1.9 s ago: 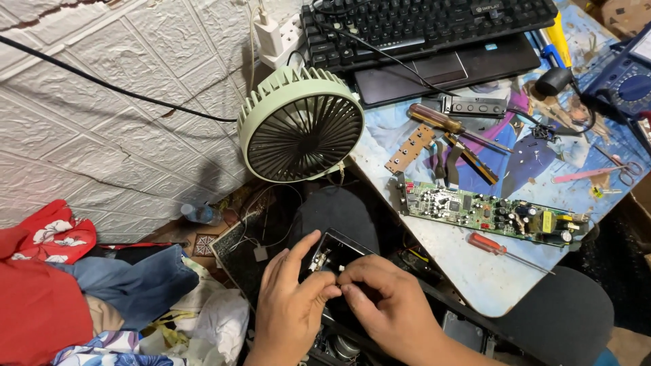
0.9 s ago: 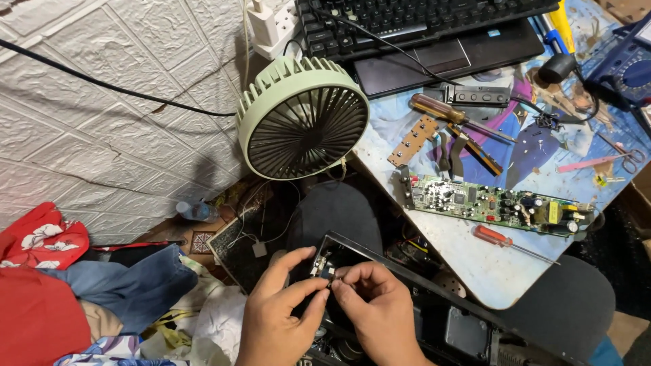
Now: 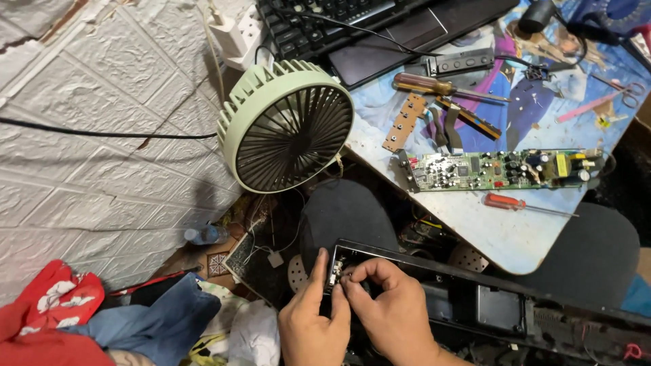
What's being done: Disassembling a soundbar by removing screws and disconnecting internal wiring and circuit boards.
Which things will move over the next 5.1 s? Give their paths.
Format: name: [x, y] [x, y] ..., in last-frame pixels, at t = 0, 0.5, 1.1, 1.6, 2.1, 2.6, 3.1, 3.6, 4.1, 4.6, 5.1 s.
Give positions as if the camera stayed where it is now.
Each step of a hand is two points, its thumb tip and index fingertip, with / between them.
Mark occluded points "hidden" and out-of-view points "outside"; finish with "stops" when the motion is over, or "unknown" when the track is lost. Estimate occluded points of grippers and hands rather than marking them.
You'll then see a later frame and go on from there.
red-handled screwdriver: [524, 206] [524, 206] [524, 206] [524, 206] [524, 206] [513, 201] [417, 262] [366, 257] [367, 256] [365, 252] [354, 264]
black soundbar casing: [463, 310] [461, 311] [461, 310] [465, 307] [470, 307] [472, 311] [414, 308] [417, 322] stops
right hand: [347, 281]/[351, 284] [348, 279]/[350, 281] [353, 280]/[347, 276] [356, 286]/[345, 270] [358, 289]/[349, 265] [509, 213]/[512, 189] [429, 279]/[448, 248] [384, 257]/[372, 242] [381, 254]/[368, 245] [382, 250]/[368, 241] [355, 274]/[347, 246]

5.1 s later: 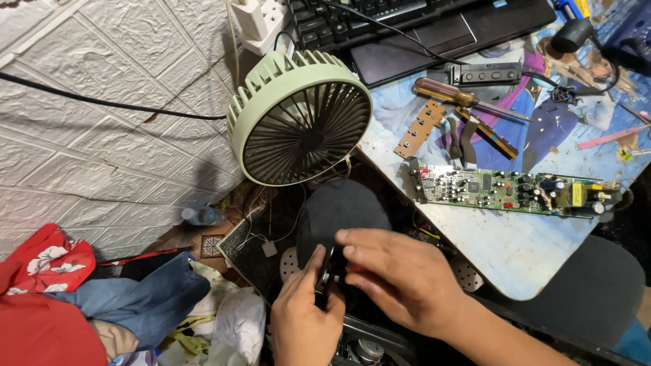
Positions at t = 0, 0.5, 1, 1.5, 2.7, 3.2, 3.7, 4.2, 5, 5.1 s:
left hand: [329, 291]/[321, 249] [337, 295]/[321, 247] [343, 286]/[324, 248] [344, 290]/[303, 234] [343, 289]/[323, 243] [343, 292]/[315, 241] [363, 310]/[349, 288] [363, 307]/[352, 290] [371, 308]/[355, 285] [369, 308]/[354, 285]
right hand: [350, 279]/[346, 251] [349, 292]/[347, 256] [370, 279]/[348, 252] [356, 289]/[348, 255] [360, 286]/[352, 256] [365, 276]/[349, 232] [368, 285]/[341, 271] [373, 270]/[361, 251] [358, 274]/[347, 259] [354, 281]/[345, 264]

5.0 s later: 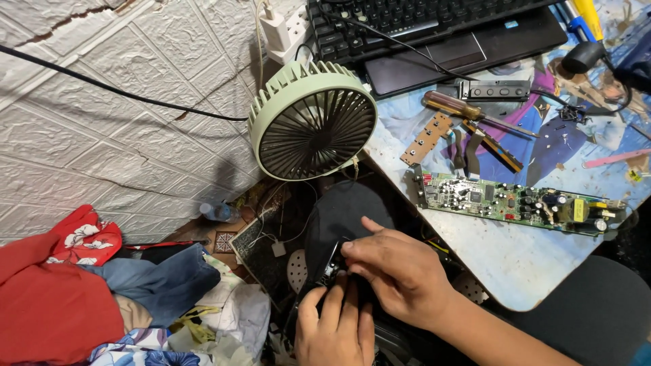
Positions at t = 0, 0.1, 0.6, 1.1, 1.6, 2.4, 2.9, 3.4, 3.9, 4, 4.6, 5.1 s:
black soundbar casing: [402, 341] [401, 343] [402, 344] [404, 345] [404, 344] [401, 348] [401, 345] [401, 346] [394, 347] [394, 348] [386, 335] [388, 336]
left hand: [367, 305]/[354, 282] [366, 305]/[353, 283] [366, 308]/[354, 287] [368, 308]/[355, 285] [369, 309]/[353, 286] [369, 312]/[353, 285] [371, 316]/[352, 287] [374, 312]/[351, 284] [373, 312]/[355, 286] [372, 314]/[352, 284] [314, 290]/[320, 259] [324, 290]/[323, 257]
right hand: [354, 266]/[344, 251] [350, 273]/[343, 256] [346, 280]/[326, 268] [349, 279]/[333, 266] [355, 278]/[329, 274] [345, 285]/[328, 262] [349, 288]/[337, 276] [353, 290]/[321, 280] [339, 292]/[332, 275] [338, 292]/[332, 270] [355, 275]/[331, 283] [348, 279]/[336, 271]

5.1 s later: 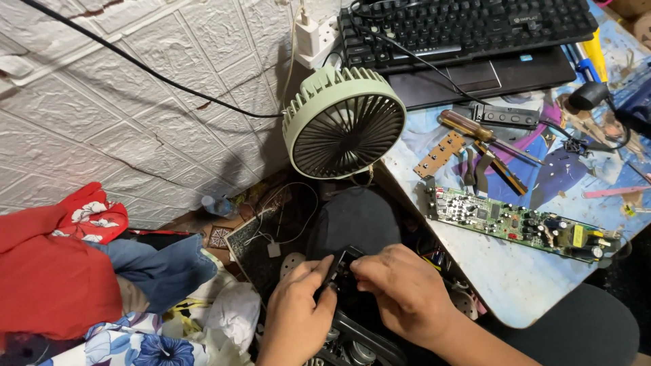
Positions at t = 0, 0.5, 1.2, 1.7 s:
red-handled screwdriver: hidden [364, 267] [368, 263] [426, 235]
black soundbar casing: [389, 341] [391, 339] [393, 336] [422, 325]
right hand: [365, 277]/[354, 267] [382, 276]/[363, 267] [372, 272]/[373, 262] [466, 219]/[446, 221]

